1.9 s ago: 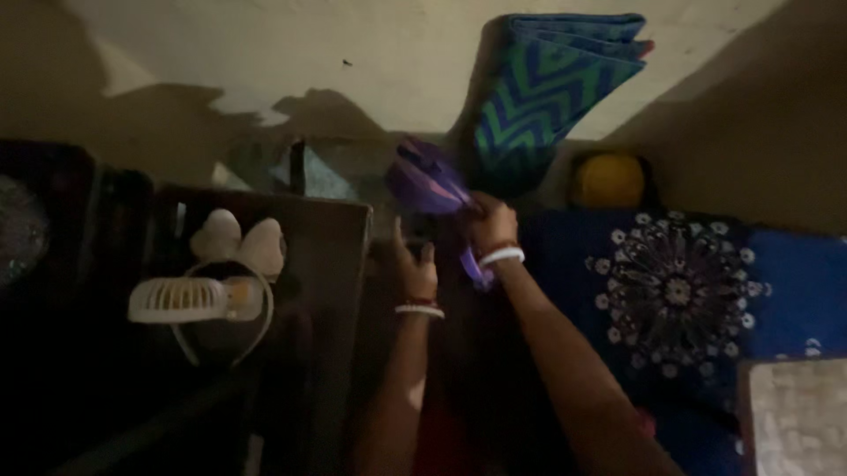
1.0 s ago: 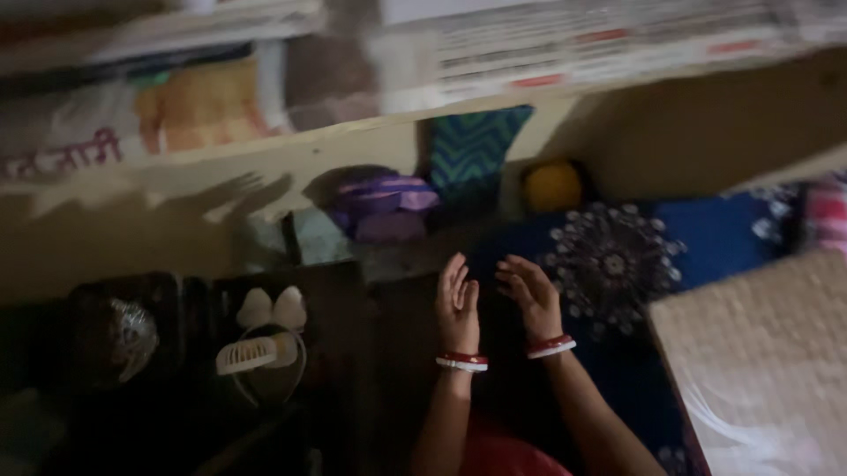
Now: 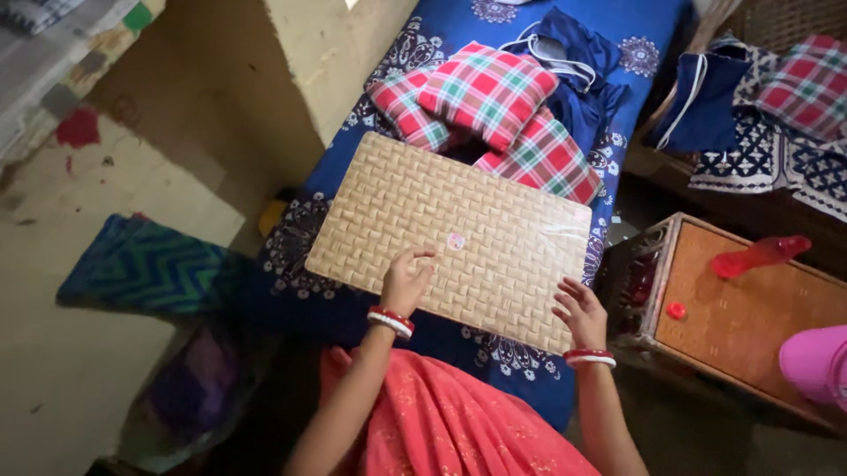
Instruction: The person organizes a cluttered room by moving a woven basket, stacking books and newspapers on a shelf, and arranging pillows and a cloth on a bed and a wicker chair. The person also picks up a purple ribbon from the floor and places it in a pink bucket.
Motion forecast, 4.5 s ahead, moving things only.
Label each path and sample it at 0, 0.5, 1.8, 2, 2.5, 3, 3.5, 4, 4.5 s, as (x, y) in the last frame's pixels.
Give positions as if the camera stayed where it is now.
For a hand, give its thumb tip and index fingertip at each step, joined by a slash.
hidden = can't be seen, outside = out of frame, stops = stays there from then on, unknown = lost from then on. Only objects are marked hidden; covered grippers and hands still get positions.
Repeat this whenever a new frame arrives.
woven-pattern folding lap table: (450, 241) (469, 267) (442, 346) (440, 361) (443, 351) (434, 347) (426, 346) (431, 367) (430, 373)
left hand: (428, 266)/(430, 254) (398, 202)/(397, 191) (414, 296)/(412, 272) (385, 338)/(395, 331) (389, 329)/(398, 326) (397, 338)/(413, 321) (426, 346)/(438, 338) (432, 358)/(442, 342) (433, 373)/(444, 308)
right hand: (564, 293)/(566, 279) (566, 255)/(581, 246) (512, 313)/(522, 291) (511, 368)/(505, 357) (490, 379)/(500, 365) (500, 351)/(512, 340) (561, 301)/(585, 296) (438, 310)/(429, 289) (429, 392)/(445, 313)

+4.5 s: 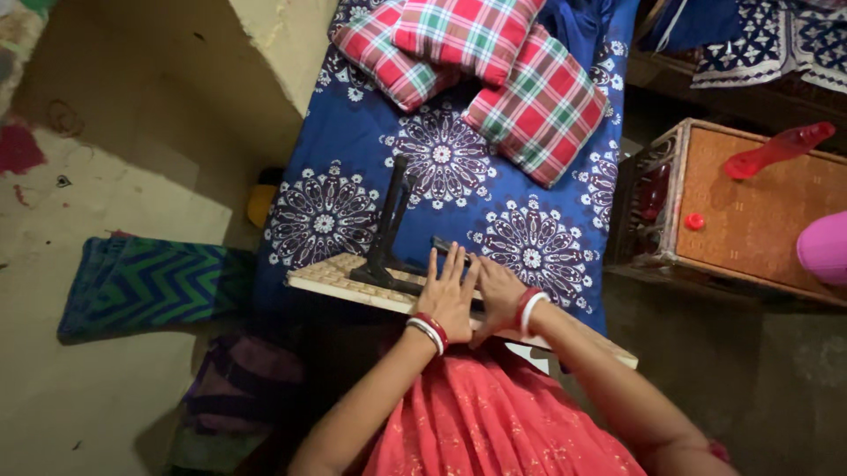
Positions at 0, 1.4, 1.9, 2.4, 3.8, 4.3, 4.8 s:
woven-pattern folding lap table: (457, 315) (440, 306) (444, 296) (465, 289) (466, 284) (482, 247) (463, 186)
left hand: (477, 323)/(474, 258) (468, 329)/(473, 292) (471, 321)/(475, 284) (480, 310)/(478, 236) (370, 278)/(376, 257) (426, 226)/(438, 225) (613, 225)/(593, 226)
right hand: (474, 340)/(472, 261) (395, 201)/(394, 194) (462, 235)/(473, 226) (489, 321)/(496, 241) (485, 297)/(479, 281) (544, 275)/(541, 250) (575, 261)/(577, 241)

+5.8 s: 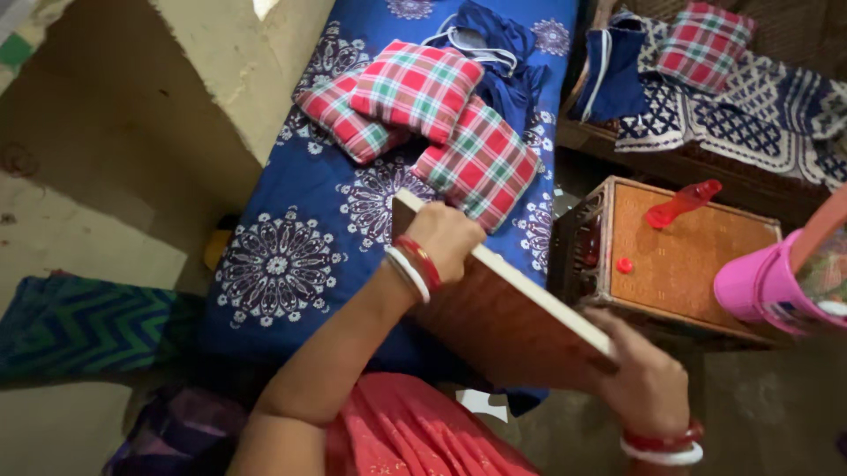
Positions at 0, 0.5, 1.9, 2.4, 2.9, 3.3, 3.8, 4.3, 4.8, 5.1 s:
woven-pattern folding lap table: (506, 311) (415, 365) (51, 386) (30, 394) (35, 365) (54, 367) outside stops
left hand: (458, 252)/(468, 246) (351, 366)/(356, 366) (37, 425)/(29, 423) (11, 432)/(4, 421) outside (38, 370)/(7, 384) (18, 420)/outside outside outside outside
right hand: (578, 356)/(590, 315) (558, 383)/(532, 336) (63, 337)/(59, 324) (63, 341)/(49, 340) (33, 299)/(22, 287) (62, 326)/(54, 313) (13, 387)/outside outside outside outside

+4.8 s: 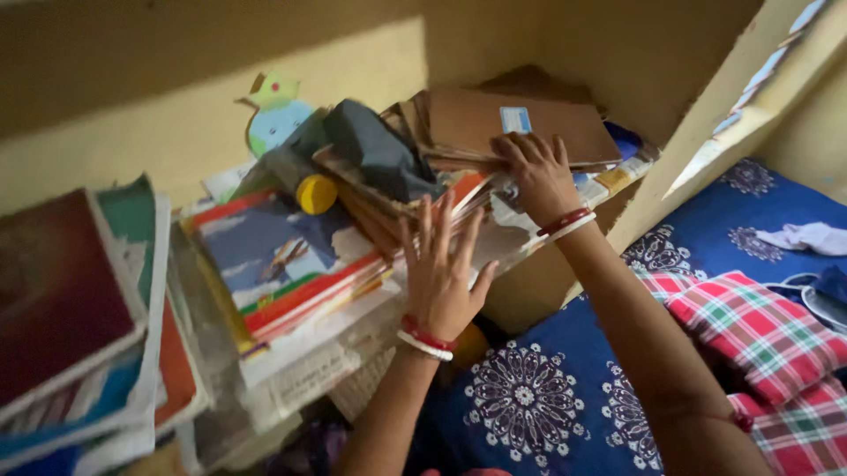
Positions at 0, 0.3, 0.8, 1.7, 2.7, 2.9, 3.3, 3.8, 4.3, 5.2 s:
stack of brown-covered notebooks: (519, 128) (508, 117) (506, 106) (521, 116) (521, 114) (525, 110) (519, 112) (513, 106) (496, 113) (496, 113)
dark gray pouch: (377, 152) (377, 152) (377, 152) (377, 152) (377, 152) (377, 152) (377, 152) (377, 152) (352, 157) (449, 113)
kiwi-cover notebook: (430, 192) (430, 192) (430, 192) (430, 192) (430, 192) (430, 192) (430, 192) (430, 192) (430, 192) (356, 178)
left hand: (494, 265)/(477, 208) (480, 263)/(460, 215) (476, 244)/(456, 200) (464, 98)/(440, 113) (432, 88)/(429, 106) (444, 83)/(439, 108) (451, 85)/(423, 118) (481, 64)/(444, 80) (337, 114)/(312, 90) (374, 229)/(374, 206)
right hand: (511, 171)/(498, 134) (527, 153)/(505, 133) (541, 141)/(521, 114) (582, 130)/(612, 106) (616, 105)/(607, 108) (622, 107)/(615, 108) (583, 109)/(611, 120) (572, 97)/(597, 109) (378, 156)/(380, 143) (479, 140)/(476, 128)

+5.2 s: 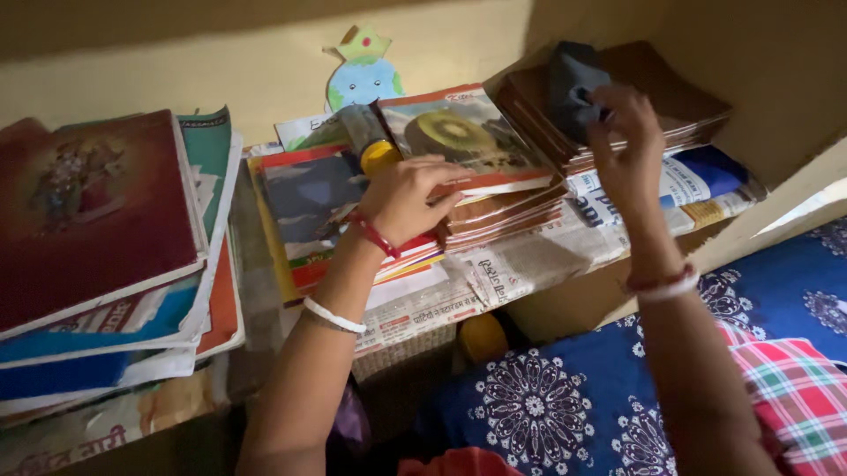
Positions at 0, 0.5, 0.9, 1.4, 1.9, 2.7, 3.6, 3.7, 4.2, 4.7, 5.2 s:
kiwi-cover notebook: (461, 139) (485, 118) (468, 150) (451, 146) (469, 145) (471, 152) (462, 146) (460, 147) (423, 165) stops
jar with yellow lid: (368, 138) (368, 138) (368, 138) (368, 138) (366, 144) (514, 80) (512, 68) (512, 69) (468, 89) stops
left hand: (463, 195)/(468, 172) (485, 153)/(497, 138) (483, 201)/(501, 164) (458, 204)/(430, 154) (373, 169)/(383, 141) (474, 227)/(462, 184) (465, 220)/(460, 163) (464, 221)/(459, 164) (372, 159)/(350, 120) (329, 294)/(267, 259) (305, 306)/(289, 278)
right hand: (597, 126)/(599, 112) (510, 195)/(504, 171) (510, 236)/(503, 214) (502, 198)/(504, 160) (420, 211)/(405, 160) (490, 100)/(523, 52) (494, 95)/(532, 55) (499, 96)/(536, 57) (428, 204)/(417, 143) (341, 299)/(324, 248) (322, 286)/(304, 229)

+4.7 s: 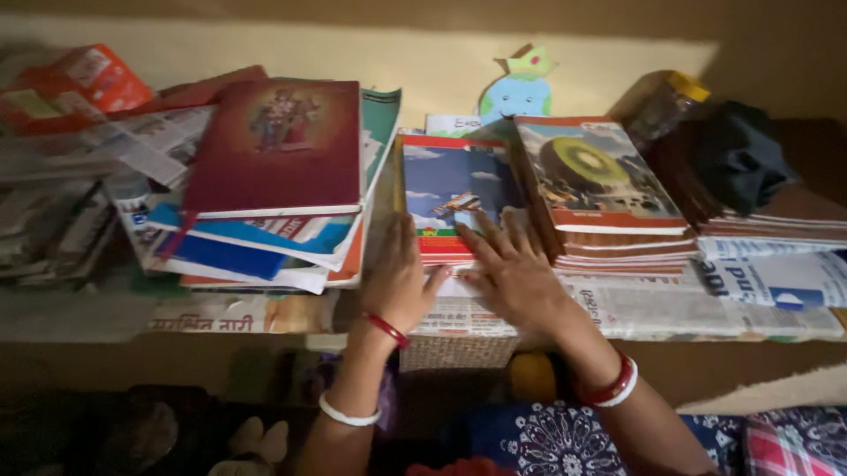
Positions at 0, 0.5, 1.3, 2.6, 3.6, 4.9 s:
folded newspaper: (165, 139) (165, 139) (165, 139) (133, 113) (275, 109) (275, 109)
left hand: (451, 268)/(406, 216) (440, 272)/(436, 242) (188, 145)/(162, 121) (77, 80)/(51, 56) (211, 177)/(206, 156) (207, 210)/(171, 171)
right hand: (462, 277)/(462, 223) (453, 259)/(454, 200) (312, 188)/(318, 131) (320, 119)/(347, 83) (414, 136)/(459, 114) (431, 143)/(428, 126)

